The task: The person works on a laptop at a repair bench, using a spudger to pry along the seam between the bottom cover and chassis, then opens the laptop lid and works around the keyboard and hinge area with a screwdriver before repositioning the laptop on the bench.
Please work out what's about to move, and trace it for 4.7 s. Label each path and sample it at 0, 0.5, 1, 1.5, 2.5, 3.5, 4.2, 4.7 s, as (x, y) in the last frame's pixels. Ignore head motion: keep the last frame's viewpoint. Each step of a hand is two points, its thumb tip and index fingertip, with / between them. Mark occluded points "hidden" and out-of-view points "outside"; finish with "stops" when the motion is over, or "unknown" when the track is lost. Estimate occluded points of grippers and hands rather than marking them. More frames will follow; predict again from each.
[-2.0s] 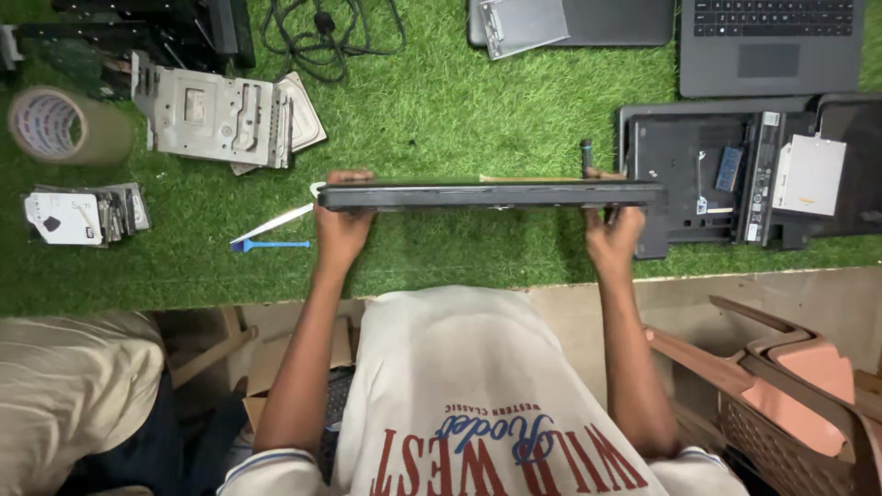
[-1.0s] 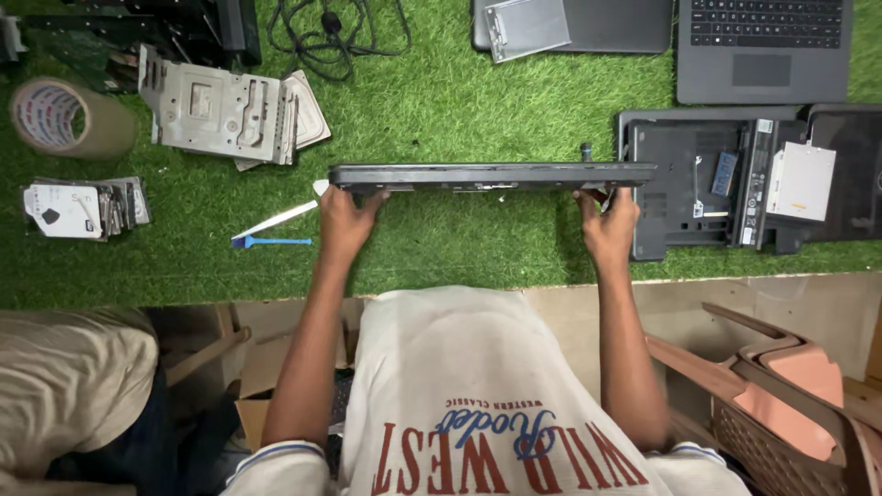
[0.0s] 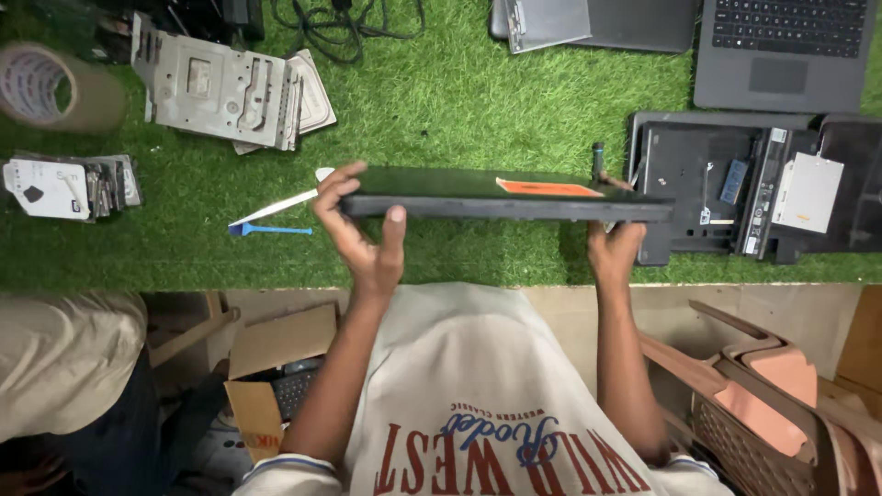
black laptop with orange sticker: (496, 196) (494, 211) (493, 215) (493, 223) stops
long metal spudger: (669, 235) (736, 282) (640, 324) (648, 294) (587, 173) (599, 229) (586, 216) (561, 198)
left hand: (401, 208)/(350, 181) (400, 230)/(355, 216) (398, 239)/(354, 223) (402, 264)/(354, 244) (402, 274)/(333, 233) (404, 282)/(336, 237) (405, 279)/(340, 237) (406, 272)/(335, 231)
right hand: (592, 204)/(603, 183) (738, 302)/(742, 261) (642, 336)/(618, 307) (637, 301)/(616, 279) (542, 199)/(563, 175) (589, 218)/(568, 247) (570, 207)/(557, 236) (535, 206)/(533, 232)

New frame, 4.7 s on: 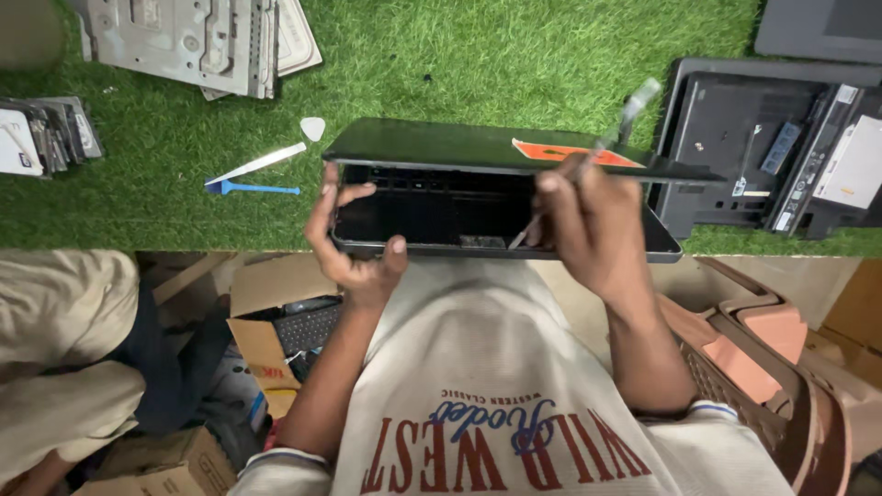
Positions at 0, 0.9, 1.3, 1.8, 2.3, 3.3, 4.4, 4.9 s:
black laptop with orange sticker: (499, 189) (510, 89) (517, 60) (520, 42) (519, 43) (508, 28) (513, 45) (511, 44)
long metal spudger: (582, 165) (591, 58) (558, 5) outside outside outside outside outside
left hand: (404, 237)/(326, 189) (401, 98)/(357, 82) (409, 36)/(368, 29) (407, 17)/(373, 19) (409, 24)/outside (497, 56)/(512, 25) (501, 77)/(510, 39) (503, 75)/(518, 33)
right hand: (551, 174)/(546, 202) (569, 54)/(569, 88) outside/(552, 15) outside outside outside outside/(548, 3) outside/(545, 1)

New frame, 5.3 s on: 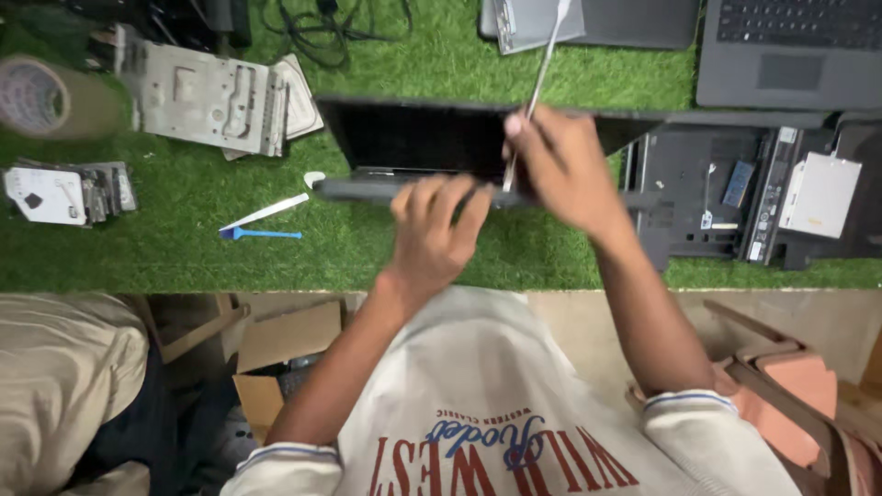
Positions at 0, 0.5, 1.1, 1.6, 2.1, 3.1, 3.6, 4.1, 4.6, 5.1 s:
black laptop with orange sticker: (482, 154) (477, 240) (477, 245) (479, 243) (480, 240) (480, 237) (477, 236) (477, 236) (476, 229) (473, 225)
long metal spudger: (537, 90) (616, 253) (622, 257) (560, 292) (523, 325) (631, 318) (646, 257) (633, 221) (638, 243) (638, 240)
left hand: (475, 210)/(486, 187) (464, 324)/(467, 324) (465, 334)/(470, 332) (468, 333)/(471, 333) (471, 330)/(470, 331) (464, 303)/(467, 313) (465, 300)/(469, 306) (465, 292)/(469, 297) (457, 287)/(471, 278) (453, 274)/(465, 274)
right hand: (512, 118)/(517, 147) (570, 265)/(557, 282) (561, 274)/(554, 286) (512, 296)/(511, 299) (496, 340)/(497, 326) (602, 316)/(578, 304) (590, 266)/(587, 278) (575, 252)/(569, 269) stops

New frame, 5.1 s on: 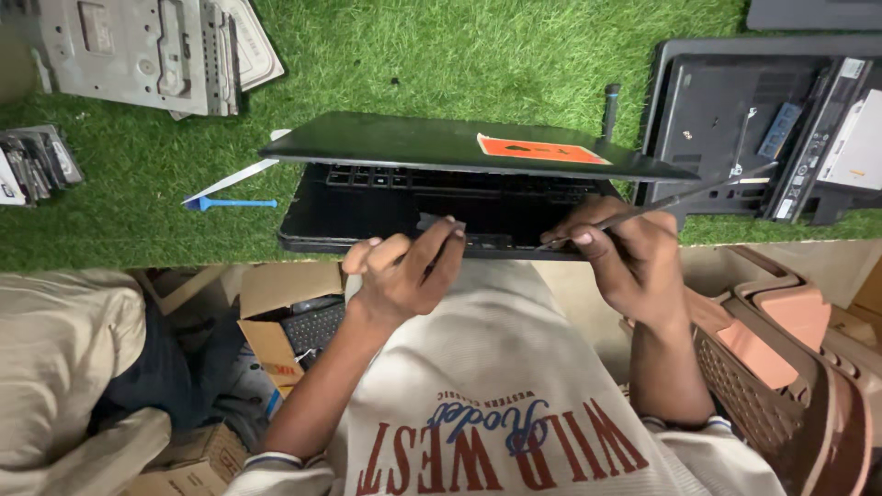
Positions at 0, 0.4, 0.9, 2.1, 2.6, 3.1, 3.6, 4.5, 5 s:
black laptop with orange sticker: (469, 185) (470, 169) (473, 153) (472, 126) (471, 124) (469, 124) (469, 103) stops
long metal spudger: (656, 205) (622, 330) (690, 292) (683, 307) (780, 146) (734, 129) (686, 249) (818, 119) (823, 108)
left hand: (448, 237)/(460, 239) (449, 220)/(458, 221) (448, 202)/(460, 208) (451, 172)/(455, 173) (449, 171)/(455, 169) (447, 174)/(455, 167) (450, 152)/(458, 141) (441, 156)/(448, 145) (443, 159)/(448, 141)
right hand: (576, 223)/(575, 238) (549, 269)/(564, 256) (631, 257)/(614, 237) (614, 222)/(620, 233) (707, 157)/(687, 173) (696, 134)/(683, 149) (646, 186)/(652, 184) (777, 127)/(737, 143) (782, 119)/(742, 140)

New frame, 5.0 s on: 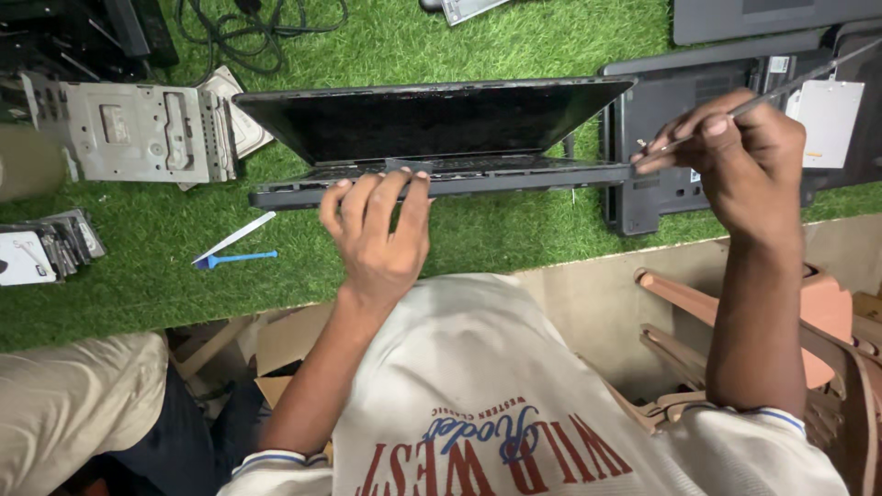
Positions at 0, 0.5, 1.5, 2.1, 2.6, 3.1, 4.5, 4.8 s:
black laptop with orange sticker: (436, 145) (434, 144) (435, 137) (475, 136) (483, 117) (492, 86) (503, 185) (514, 174)
long metal spudger: (754, 102) (739, 105) (742, 183) (355, 107) (269, 90) (287, 181) (319, 131) (305, 147)
left hand: (422, 194)/(422, 177) (422, 193)/(420, 178) (419, 186)/(416, 168) (476, 189)/(472, 176) (504, 174)/(505, 149) (535, 147)/(540, 123) (552, 246)/(554, 247) (555, 238)/(558, 242)
right hand: (719, 117)/(692, 140) (695, 120)/(677, 140) (657, 155)/(645, 155) (332, 151)/(333, 155) (279, 133)/(308, 118) (329, 156)/(341, 150) (344, 163)/(355, 164) (321, 184)/(345, 177)

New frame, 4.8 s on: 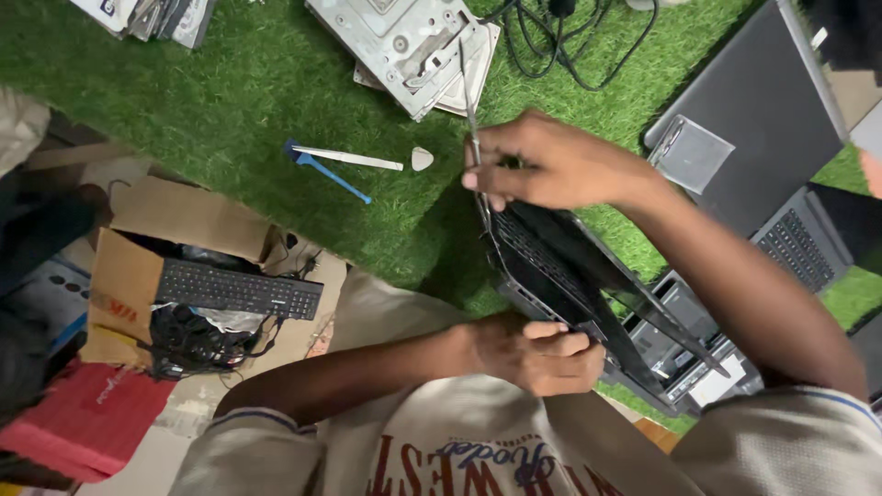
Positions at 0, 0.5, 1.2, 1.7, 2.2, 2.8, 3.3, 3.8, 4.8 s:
long metal spudger: (475, 141) (481, 154) (474, 143) (495, 127) (493, 127) (475, 156) (512, 130) (498, 138) (498, 129)
left hand: (582, 360)/(584, 365) (582, 357)/(596, 358) (586, 360)/(599, 357) (595, 360)/(603, 360) (591, 358)/(603, 357) (591, 354)/(605, 354) stops
right hand: (465, 184)/(479, 190) (478, 198)/(487, 198) (475, 181)/(495, 184) (484, 169)/(497, 176) (482, 174)/(495, 181) (481, 188)/(492, 188) (499, 170)/(508, 177) (488, 184)/(500, 188) (486, 163)/(497, 167)

